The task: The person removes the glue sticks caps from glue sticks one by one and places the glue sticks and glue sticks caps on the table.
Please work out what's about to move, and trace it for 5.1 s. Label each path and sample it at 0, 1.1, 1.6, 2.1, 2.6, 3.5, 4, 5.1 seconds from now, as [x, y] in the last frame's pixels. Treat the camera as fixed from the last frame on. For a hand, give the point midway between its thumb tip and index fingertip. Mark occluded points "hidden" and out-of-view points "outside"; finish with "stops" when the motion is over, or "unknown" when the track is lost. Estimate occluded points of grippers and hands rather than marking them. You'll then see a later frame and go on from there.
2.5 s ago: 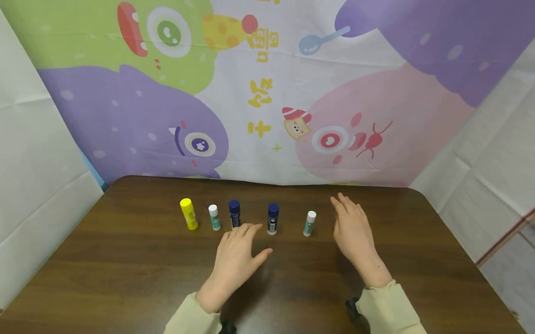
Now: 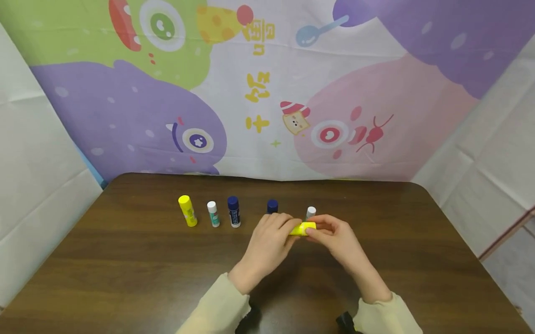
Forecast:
yellow glue stick: [295, 230] [286, 228] [282, 229] [279, 232] [277, 234] [261, 230] [215, 232] [172, 223]
yellow glue stick cap: [310, 227] [300, 226] [298, 227] [296, 228] [297, 231] [309, 228] [322, 227] [342, 231]
left hand: [295, 225] [285, 225] [284, 226] [283, 228] [282, 231] [262, 228] [219, 221] [174, 215]
right hand: [302, 222] [291, 223] [291, 223] [290, 225] [290, 228] [301, 226] [314, 224] [334, 224]

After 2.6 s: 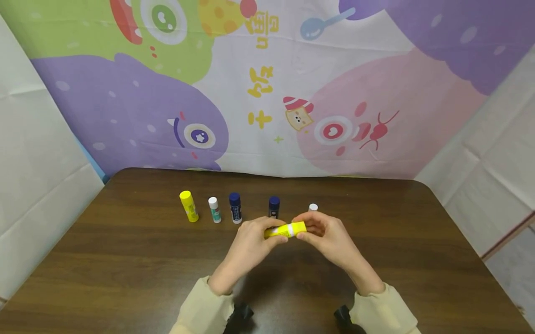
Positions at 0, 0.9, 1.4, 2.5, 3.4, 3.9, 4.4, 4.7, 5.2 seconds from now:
yellow glue stick: [278, 231] [263, 227] [216, 228] [174, 219] stops
yellow glue stick cap: [299, 228] [312, 225] [325, 224] [344, 228] [348, 229] hidden hidden hidden hidden
small teal and white glue stick: [313, 210] [313, 210] [313, 210] [313, 210] [313, 210] [313, 210] [313, 210] [313, 210] [306, 225]
small white glue stick cap: [313, 207] [313, 207] [313, 207] [313, 207] [313, 207] [313, 207] [313, 207] [313, 207] [310, 217]
left hand: [283, 229] [263, 225] [220, 218] [176, 211] [172, 209] [162, 200] [222, 206] [262, 219] [285, 220]
right hand: [292, 225] [303, 224] [316, 221] [336, 222] [337, 226] [332, 209] [308, 203] [307, 205] [303, 213]

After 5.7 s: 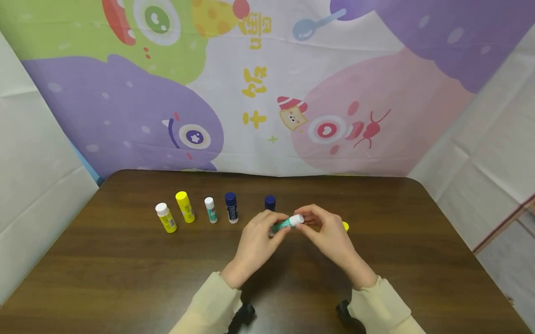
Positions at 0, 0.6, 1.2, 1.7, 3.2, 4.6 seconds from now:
small teal and white glue stick: [283, 225] [279, 225] [275, 224] [267, 221] [157, 209] [151, 228]
small white glue stick cap: [298, 220] [292, 223] [293, 222] [296, 219] [338, 220] [353, 228]
left hand: [286, 221] [279, 222] [277, 221] [268, 217] [160, 207] [151, 220]
right hand: [291, 217] [288, 221] [287, 220] [292, 216] [331, 217] [345, 225]

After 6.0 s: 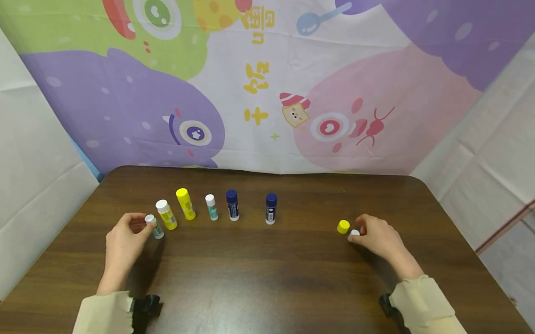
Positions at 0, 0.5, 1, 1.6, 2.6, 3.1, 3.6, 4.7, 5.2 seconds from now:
navy blue glue stick: [271, 212] [271, 212] [271, 212] [271, 212] [271, 212] [271, 213] [271, 217] [262, 219] [262, 221]
navy blue glue stick cap: [272, 199] [272, 199] [272, 199] [272, 199] [272, 199] [271, 199] [274, 203] [276, 212] [276, 216]
left hand: [153, 217] [157, 204] [190, 199] [220, 197] [250, 206] [252, 207] [263, 211] [264, 215] [263, 216]
right hand: [346, 227] [332, 213] [311, 208] [294, 202] [273, 195] [265, 197] [268, 201] [270, 208] [270, 214]

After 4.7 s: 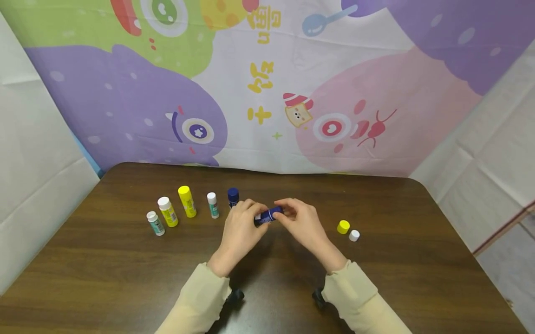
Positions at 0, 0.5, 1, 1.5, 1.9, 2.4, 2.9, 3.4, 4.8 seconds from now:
navy blue glue stick: [263, 218] [263, 219] [263, 222] [262, 222] [259, 221] [243, 221] [218, 224] [194, 221] [183, 221]
navy blue glue stick cap: [278, 212] [278, 215] [278, 217] [281, 216] [284, 215] [295, 219] [313, 223] [329, 229] [337, 237]
left hand: [266, 214] [265, 215] [264, 219] [262, 219] [259, 219] [244, 218] [218, 218] [194, 215] [181, 215]
right hand: [272, 207] [272, 213] [273, 216] [276, 215] [279, 213] [289, 215] [305, 219] [319, 224] [328, 233]

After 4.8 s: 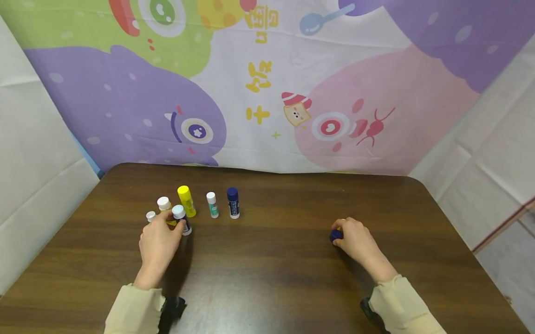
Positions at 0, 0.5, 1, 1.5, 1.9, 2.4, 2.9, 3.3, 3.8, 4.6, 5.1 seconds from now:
navy blue glue stick: [233, 203] [233, 203] [233, 203] [233, 203] [233, 203] [234, 200] [236, 201] [243, 199] [251, 201] [267, 213] [268, 216]
left hand: [180, 214] [180, 213] [187, 206] [216, 212] [229, 208] [232, 202] [236, 202] [240, 203] [244, 203] [255, 208] [257, 213]
right hand: [327, 232] [327, 230] [314, 218] [287, 205] [261, 195] [244, 188] [239, 189] [244, 192] [258, 194] [275, 209] [277, 212]

